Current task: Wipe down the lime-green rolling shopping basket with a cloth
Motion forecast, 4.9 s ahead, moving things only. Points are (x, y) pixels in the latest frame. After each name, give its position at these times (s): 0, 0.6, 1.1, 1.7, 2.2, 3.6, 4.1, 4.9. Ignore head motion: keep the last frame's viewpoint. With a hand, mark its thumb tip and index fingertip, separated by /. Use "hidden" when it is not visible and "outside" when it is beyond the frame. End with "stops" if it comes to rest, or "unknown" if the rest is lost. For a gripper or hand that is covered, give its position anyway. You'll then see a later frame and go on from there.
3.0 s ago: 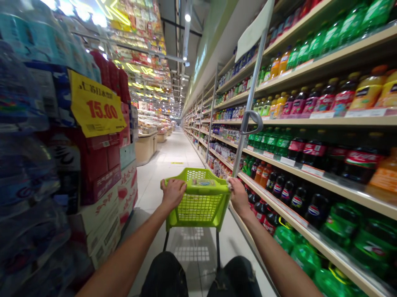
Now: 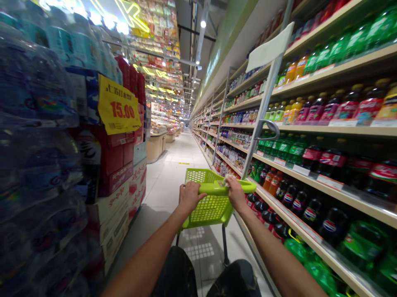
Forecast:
lime-green rolling shopping basket: (211, 198) (203, 196) (203, 203) (207, 205) (208, 209) (208, 210) (208, 210) (211, 207)
whitish cleaning cloth: (226, 181) (217, 183) (239, 190) (234, 192) (241, 206) (247, 194) (237, 196) (231, 200)
left hand: (205, 192)/(200, 188) (205, 197)/(202, 187) (216, 208)/(212, 192) (220, 215)/(222, 197) (218, 216)/(221, 198) (206, 221)/(209, 203) (202, 222)/(205, 203) (229, 205)/(230, 197)
right hand: (227, 188)/(220, 180) (224, 192)/(215, 184) (246, 196)/(236, 188) (233, 202)/(226, 197) (242, 221)/(234, 217) (243, 203)/(236, 195) (234, 205)/(227, 200) (232, 196)/(235, 185)

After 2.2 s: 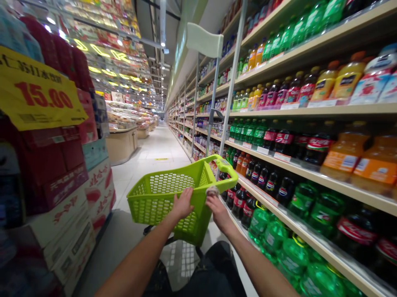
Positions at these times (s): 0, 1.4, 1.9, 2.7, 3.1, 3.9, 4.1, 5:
whitish cleaning cloth: (212, 191) (217, 179) (208, 183) (202, 188) (167, 193) (156, 200) (146, 200) (153, 196)
left hand: (191, 206)/(194, 188) (179, 213)/(182, 194) (175, 215)/(178, 196) (201, 193)/(202, 185) (169, 197)/(173, 190) (150, 205)/(156, 196) (144, 205)/(150, 196) (152, 202)/(155, 194)
right hand: (213, 205)/(206, 203) (213, 188)/(206, 182) (205, 192)/(199, 188) (203, 184)/(205, 172) (204, 188)/(203, 180) (203, 197)/(202, 197) stops

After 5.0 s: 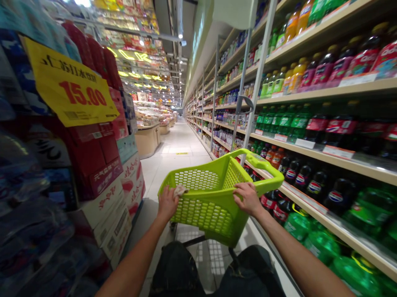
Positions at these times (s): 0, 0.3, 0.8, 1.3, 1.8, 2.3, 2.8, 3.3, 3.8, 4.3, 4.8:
whitish cleaning cloth: (180, 191) (191, 190) (203, 187) (209, 186) (218, 185) (207, 185) (200, 187) (191, 189) (173, 200) (198, 201) (220, 198)
left hand: (179, 196)/(181, 189) (185, 200)/(194, 191) (197, 198)/(205, 187) (204, 197)/(212, 186) (213, 196)/(220, 185) (199, 200)/(206, 186) (192, 200)/(200, 188) (182, 200)/(189, 189) (169, 212)/(174, 196) (187, 210)/(198, 200) (211, 207)/(221, 200)
right hand: (234, 194)/(233, 194) (235, 194)/(233, 194) (235, 193)/(231, 188) (235, 191)/(230, 183) (238, 192)/(232, 181) (239, 193)/(232, 183) (237, 193)/(231, 184) (238, 192)/(232, 186) (239, 193)/(233, 186) (239, 193)/(233, 186) (243, 188)/(237, 180)

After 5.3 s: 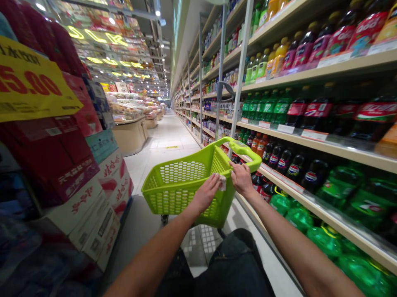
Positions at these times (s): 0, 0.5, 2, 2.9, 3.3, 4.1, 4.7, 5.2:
lime-green rolling shopping basket: (193, 184) (192, 184) (183, 189) (184, 192) (188, 194) (173, 194) stops
whitish cleaning cloth: (221, 182) (233, 171) (198, 183) (172, 191) (168, 206) (182, 200) (180, 206) (178, 193)
left hand: (212, 193)/(220, 185) (232, 188)/(236, 180) (189, 196)/(197, 184) (176, 202)/(182, 193) (163, 206)/(168, 192) (178, 201)/(182, 193) (172, 197)/(175, 195) (173, 189)/(177, 189)
right hand: (232, 172)/(229, 164) (237, 169)/(234, 160) (213, 185)/(207, 176) (199, 186)/(195, 181) (206, 186)/(202, 182) (186, 191)/(183, 188) (190, 192)/(184, 194) (180, 210)/(167, 203)

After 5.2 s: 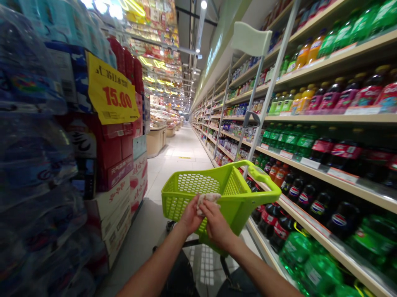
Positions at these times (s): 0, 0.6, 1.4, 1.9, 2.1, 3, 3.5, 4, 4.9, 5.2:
lime-green rolling shopping basket: (212, 200) (212, 200) (211, 201) (211, 202) (214, 202) (225, 192) (224, 192) (224, 191) (233, 195) (234, 192)
whitish cleaning cloth: (208, 202) (213, 207) (224, 203) (241, 194) (267, 187) (226, 192) (228, 197) (224, 199) (251, 206) (227, 204)
left hand: (205, 198)/(207, 199) (212, 207)/(212, 202) (210, 205)/(209, 198) (194, 214)/(199, 195) (200, 216)/(202, 196) (197, 217)/(196, 199) (195, 219)/(195, 201) (193, 216)/(198, 203) (214, 220)/(218, 206) (211, 216)/(217, 205)
right hand: (208, 219)/(198, 209) (218, 201)/(218, 191) (233, 202)/(223, 194) (245, 201)/(239, 195) (261, 196)/(257, 189) (227, 201)/(221, 193) (227, 198)/(220, 193) (223, 203)/(217, 195) (246, 216)/(239, 206) (228, 215)/(222, 208)

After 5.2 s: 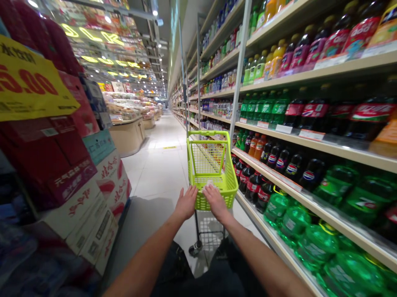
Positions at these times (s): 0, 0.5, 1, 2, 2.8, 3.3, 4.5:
lime-green rolling shopping basket: (211, 173) (208, 173) (202, 172) (198, 174) (199, 175) (200, 173) (202, 174)
whitish cleaning cloth: (208, 186) (201, 196) (211, 199) (219, 199) (205, 187) (202, 189) (211, 188)
left hand: (193, 202)/(199, 189) (189, 203)/(196, 190) (183, 202)/(190, 190) (188, 207)/(191, 191) (187, 209)/(190, 192) (188, 210)/(191, 192) (194, 211)/(194, 193)
right hand: (210, 196)/(204, 190) (202, 211)/(195, 206) (211, 210)/(204, 206) (222, 208)/(213, 199) (204, 195)/(200, 188) (208, 195)/(200, 191) (215, 195)/(206, 190)

